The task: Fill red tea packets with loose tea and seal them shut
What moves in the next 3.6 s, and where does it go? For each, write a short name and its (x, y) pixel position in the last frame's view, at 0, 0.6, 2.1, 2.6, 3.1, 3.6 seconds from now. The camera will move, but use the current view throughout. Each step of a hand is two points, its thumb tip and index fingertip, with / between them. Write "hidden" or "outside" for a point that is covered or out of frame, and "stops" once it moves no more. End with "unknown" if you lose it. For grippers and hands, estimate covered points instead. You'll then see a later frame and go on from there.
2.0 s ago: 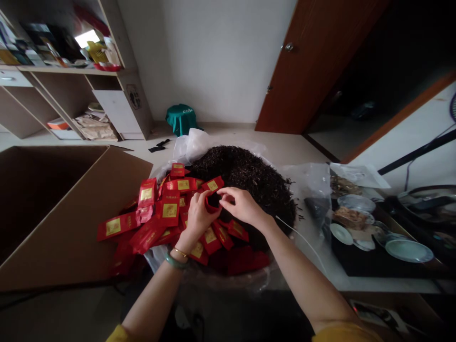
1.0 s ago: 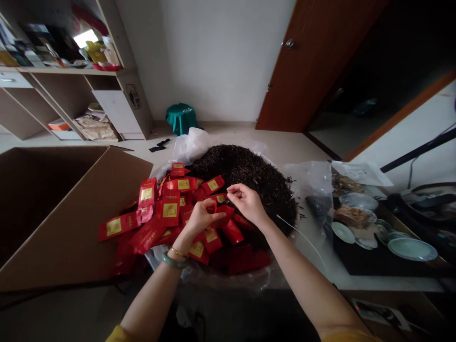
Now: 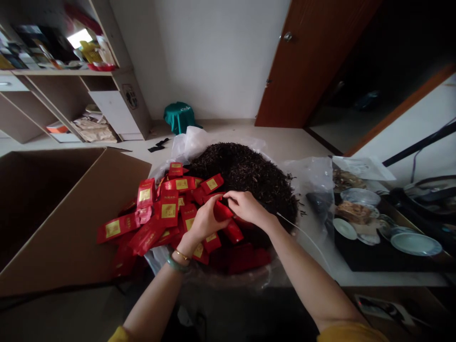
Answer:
red tea packet with gold label: (222, 212) (220, 212) (220, 219) (217, 218) (217, 218) (221, 224)
left hand: (227, 219)/(223, 196) (221, 216)/(220, 197) (223, 206)/(223, 205) (220, 202)/(220, 206) (220, 202)/(218, 204) (226, 209)/(219, 214)
right hand: (230, 200)/(221, 199) (213, 219)/(213, 209) (225, 199)/(226, 200) (221, 201)/(224, 204) (221, 202)/(224, 204) (222, 207)/(224, 207)

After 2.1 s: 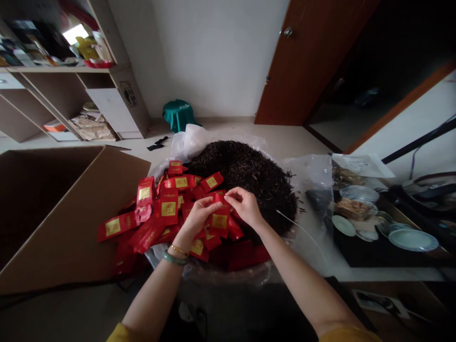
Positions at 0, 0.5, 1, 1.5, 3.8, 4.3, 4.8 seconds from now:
red tea packet with gold label: (219, 217) (217, 215) (217, 215) (220, 222) (224, 230) stops
black handheld heat sealer: (265, 207) (265, 207) (265, 207) (265, 207) (240, 210) (245, 208) (246, 210)
left hand: (223, 203)/(222, 203) (219, 200)/(220, 203) (220, 200)/(217, 202) (226, 207)/(219, 212) (237, 218)/(234, 216) stops
right hand: (225, 196)/(226, 198) (221, 199)/(223, 202) (220, 199)/(223, 202) (222, 205)/(224, 205) (239, 214)/(232, 208) (242, 214)/(235, 205) (243, 215)/(236, 208)

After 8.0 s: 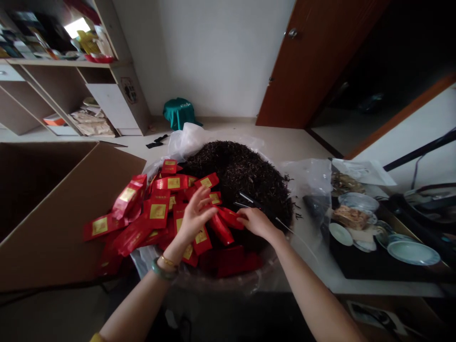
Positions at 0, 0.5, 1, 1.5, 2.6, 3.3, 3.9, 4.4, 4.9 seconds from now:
red tea packet with gold label: (231, 219) (228, 212) (223, 202) (218, 216) (222, 208) (133, 183) hidden hidden hidden
red tea packet with gold label: hidden hidden hidden hidden hidden (220, 246) (236, 222) (225, 216) (225, 222)
left hand: (211, 208)/(203, 187) (213, 211)/(213, 209) (200, 196)/(200, 192) (216, 210)/(215, 197) (217, 209)/(212, 208) (153, 188)/(156, 186) (221, 241)/(220, 220) (221, 216)/(219, 225) (220, 216)/(217, 227)
right hand: (239, 219)/(234, 220) (242, 203)/(241, 203) (243, 202)/(241, 203) (239, 206)/(233, 202) (235, 210)/(234, 204) (234, 239)/(229, 242) (244, 212)/(244, 215) (232, 209)/(231, 192) (235, 208)/(228, 200)

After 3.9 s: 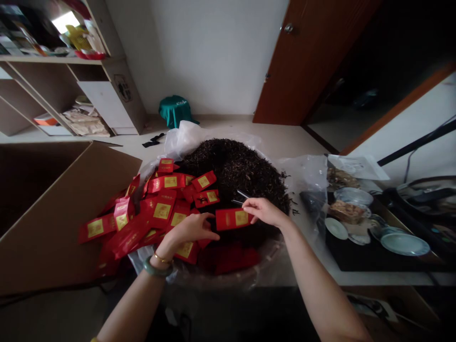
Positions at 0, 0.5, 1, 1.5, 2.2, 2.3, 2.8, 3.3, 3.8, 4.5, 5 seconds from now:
red tea packet with gold label: (234, 219) (223, 215) (222, 220) (221, 210) (222, 211) (223, 211) (226, 214) (225, 213) (221, 216) stops
left hand: (219, 238)/(218, 219) (219, 214)/(216, 224) (218, 215)/(214, 225) (215, 213)/(213, 217) (216, 216)/(222, 200) (214, 216)/(221, 199) (216, 218)/(224, 203) (218, 218)/(220, 205) (222, 219)/(224, 207) (225, 226)/(221, 206) (216, 223)/(223, 208)
right hand: (241, 210)/(242, 212) (229, 207)/(228, 190) (232, 206)/(225, 199) (227, 211)/(229, 213) (225, 206)/(222, 211) (227, 205)/(222, 209) (221, 213)/(215, 218) (225, 209)/(222, 220) (220, 213)/(215, 222) (223, 210)/(213, 216) (222, 212)/(210, 223)

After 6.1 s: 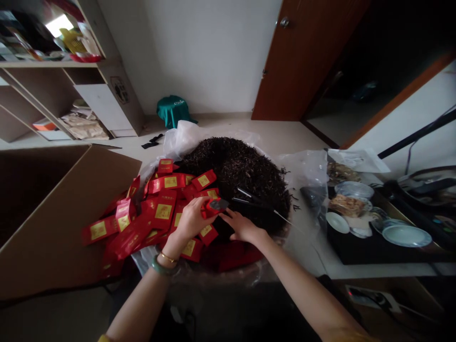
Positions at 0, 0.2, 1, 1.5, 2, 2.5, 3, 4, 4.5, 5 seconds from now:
red tea packet with gold label: (213, 207) (213, 207) (213, 207) (221, 213) (222, 216) (214, 215) (212, 208) (217, 211) stops
left hand: (213, 213)/(212, 200) (214, 214)/(213, 201) (215, 215)/(212, 200) (221, 221)/(220, 204) (222, 222)/(221, 205) (225, 217)/(214, 200) (219, 212)/(210, 196) (221, 217)/(215, 201) stops
right hand: (233, 240)/(218, 215) (231, 243)/(216, 219) (231, 232)/(221, 225) (238, 213)/(231, 206) (233, 212)/(222, 199) (240, 199)/(233, 191) (238, 237)/(224, 217) (231, 207)/(226, 194) (225, 212)/(220, 206) (241, 199)/(237, 199)

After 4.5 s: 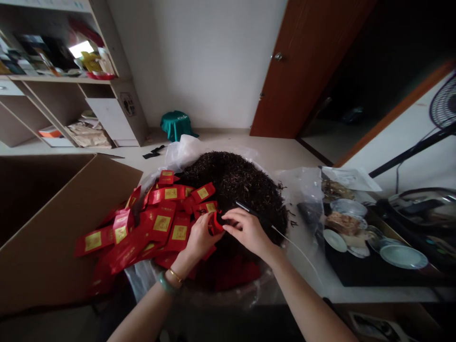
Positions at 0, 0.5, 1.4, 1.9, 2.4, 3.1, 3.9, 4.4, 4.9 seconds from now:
red tea packet with gold label: (215, 224) (216, 225) (220, 230) (218, 230) (221, 234) (218, 230) stops
left hand: (219, 229)/(215, 213) (220, 229)/(217, 211) (223, 226)/(218, 224) (218, 221)/(214, 222) (220, 222)/(217, 224) (224, 227)/(220, 220) (222, 231)/(221, 225) (220, 236)/(220, 229) (218, 234)/(223, 224)
right hand: (225, 225)/(219, 219) (241, 212)/(236, 213) (226, 229)/(227, 234) (225, 227)/(221, 222) (222, 228)/(227, 230) (228, 219)/(225, 223) (226, 226)/(224, 228) (226, 232)/(224, 229) (222, 231)/(220, 235)

